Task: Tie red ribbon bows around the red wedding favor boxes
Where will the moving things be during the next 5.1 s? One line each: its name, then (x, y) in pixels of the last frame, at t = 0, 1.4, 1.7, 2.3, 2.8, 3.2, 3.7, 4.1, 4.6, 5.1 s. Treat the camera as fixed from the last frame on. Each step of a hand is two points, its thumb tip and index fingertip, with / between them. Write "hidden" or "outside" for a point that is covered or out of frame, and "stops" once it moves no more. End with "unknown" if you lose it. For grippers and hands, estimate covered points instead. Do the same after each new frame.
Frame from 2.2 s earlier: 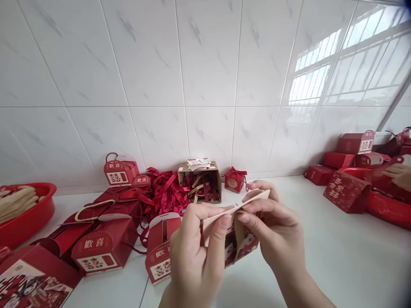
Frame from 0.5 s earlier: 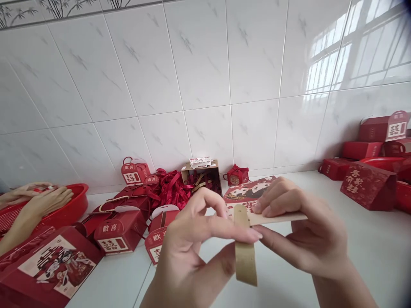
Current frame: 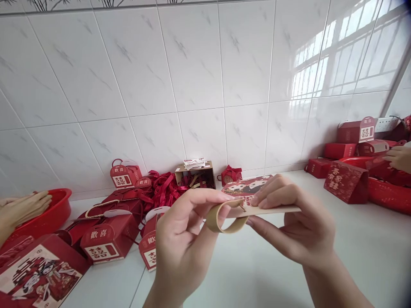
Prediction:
red and cream favor box with cartoon couple: (250, 193) (246, 198) (245, 197) (244, 197) (250, 194) (251, 196) (247, 197) (244, 198) (244, 199) (240, 203)
gold handle strap: (222, 219) (223, 222) (223, 224) (228, 259) (243, 265) (245, 265) (238, 264) (232, 255) (233, 258) (235, 249)
left hand: (227, 207)/(231, 204) (230, 213)/(234, 207) (229, 214)/(233, 209) (239, 247)/(253, 256) (245, 247)/(249, 247) (248, 249)/(254, 243) (249, 249)/(257, 216) (235, 235)/(249, 219) (234, 227)/(245, 228) (228, 219)/(244, 222)
right hand: (250, 215)/(265, 217) (247, 217)/(260, 212) (247, 217)/(261, 214) (254, 223)/(249, 224) (260, 227)/(257, 231) (261, 229)/(255, 232) (254, 225)/(251, 230) (252, 220)/(251, 221) (253, 222)/(251, 206) (244, 221)/(250, 220)

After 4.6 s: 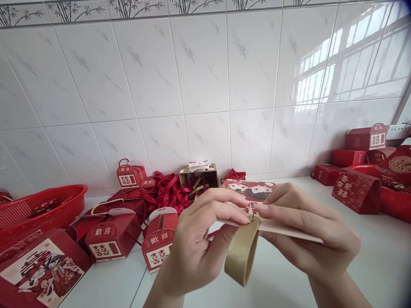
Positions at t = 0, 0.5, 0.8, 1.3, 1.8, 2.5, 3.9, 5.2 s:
red and cream favor box with cartoon couple: (252, 198) (247, 202) (255, 219) (245, 218) (246, 193) stops
gold handle strap: (241, 255) (243, 247) (242, 224) (240, 171) (243, 175) stops
left hand: (240, 227)/(252, 228) (234, 219)/(251, 222) (233, 212)/(244, 211) (220, 188)/(212, 170) (184, 182)/(163, 166) (113, 283)/(91, 284) (215, 264)/(215, 259) (169, 230)/(174, 230)
right hand: (260, 223)/(260, 205) (250, 222)/(257, 221) (248, 212)/(256, 217) (242, 181)/(253, 187) (243, 202)/(254, 192) (245, 234)/(248, 216) (210, 210)/(201, 209) (208, 234)/(204, 237)

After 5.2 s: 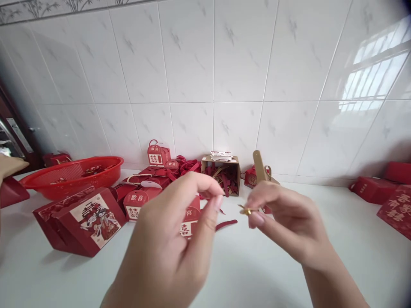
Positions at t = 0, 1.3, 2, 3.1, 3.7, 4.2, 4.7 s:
red floral favor box with gold characters: hidden (102, 228) (102, 228) hidden (204, 237) (235, 209) (238, 218)
gold handle strap: (259, 171) (256, 198) (248, 201) (264, 257) (221, 265) (241, 222) (246, 219)
left hand: (217, 201)/(222, 202) (246, 204)/(251, 212) (240, 195)/(246, 204) unknown
right hand: (249, 215)/(249, 216) (257, 204)/(241, 213) (263, 204)/(249, 195) (294, 254)/(297, 252) (225, 233)/(223, 239) (251, 197)/(252, 195) (254, 198)/(254, 194)

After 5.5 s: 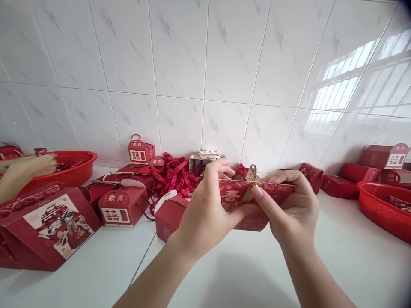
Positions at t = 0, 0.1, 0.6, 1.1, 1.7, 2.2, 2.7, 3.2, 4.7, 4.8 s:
red floral favor box with gold characters: (247, 205) (248, 203) (230, 220) (257, 210) (260, 210) (257, 211) (260, 206) (250, 217) (216, 203) (220, 202)
gold handle strap: (248, 193) (246, 192) (192, 192) (223, 218) (227, 211) (231, 226) (232, 219) (227, 197) (207, 170) (205, 169)
left hand: (255, 206)/(232, 163) (244, 198)/(228, 162) (191, 176)/(182, 170) (226, 204)/(241, 204) (239, 203)/(243, 204) (238, 221)/(250, 216) (235, 207)/(248, 203) (244, 196)/(242, 191) (220, 177)/(208, 161) (214, 174)/(201, 156)
right hand: (256, 187)/(272, 189) (256, 188)/(273, 189) (238, 226)/(253, 220) (242, 218)/(256, 215) (245, 214)/(261, 211) (247, 212)/(262, 210) (251, 208)/(269, 211) (249, 205)/(265, 210) (227, 208)/(226, 189) (232, 205)/(233, 197)

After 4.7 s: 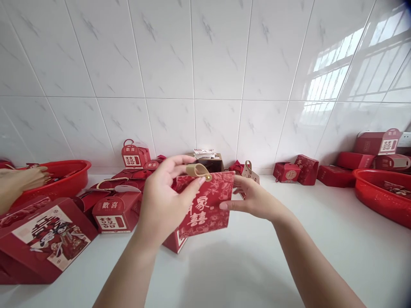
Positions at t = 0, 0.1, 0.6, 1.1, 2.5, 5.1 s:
red floral favor box with gold characters: (205, 204) (211, 202) (242, 185) (238, 166) stops
gold handle strap: (197, 171) (195, 169) (237, 169) stops
red favor box with cream wedding picture panel: (44, 241) (44, 241) (44, 241) (44, 241) (44, 241) (199, 184)
gold handle strap: hidden hidden hidden hidden (202, 178) (245, 229)
left hand: (207, 177)/(195, 162) (202, 175)/(188, 157) (157, 159)/(139, 151) (153, 167)/(141, 160) (199, 180)/(199, 189) (185, 170)/(169, 125)
right hand: (218, 208)/(218, 189) (224, 204)/(225, 195) (246, 189)/(251, 186) (203, 192)/(203, 190) (206, 183)/(205, 173) (263, 210)/(267, 215)

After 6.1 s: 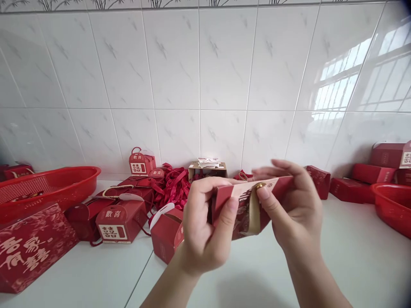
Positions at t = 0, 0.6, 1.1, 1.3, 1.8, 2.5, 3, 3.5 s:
red favor box with cream wedding picture panel: (247, 205) (254, 202) (237, 213) (240, 210) (245, 210) (235, 214) stops
gold handle strap: (255, 210) (218, 193) (190, 221) (211, 234) (218, 232) (222, 211) (210, 209) (209, 209)
left hand: (235, 203)/(234, 184) (216, 195)/(212, 198) (175, 190)/(161, 175) (203, 201)/(222, 197) (213, 211)/(241, 212) (227, 201)/(237, 205) (227, 201)/(236, 206) (225, 201)/(232, 208)
right hand: (259, 186)/(275, 171) (257, 190)/(273, 181) (248, 221)/(261, 220) (247, 219)/(260, 217) (247, 214)/(259, 211) (243, 216)/(252, 212) (241, 219)/(252, 215) (244, 219)/(255, 214)

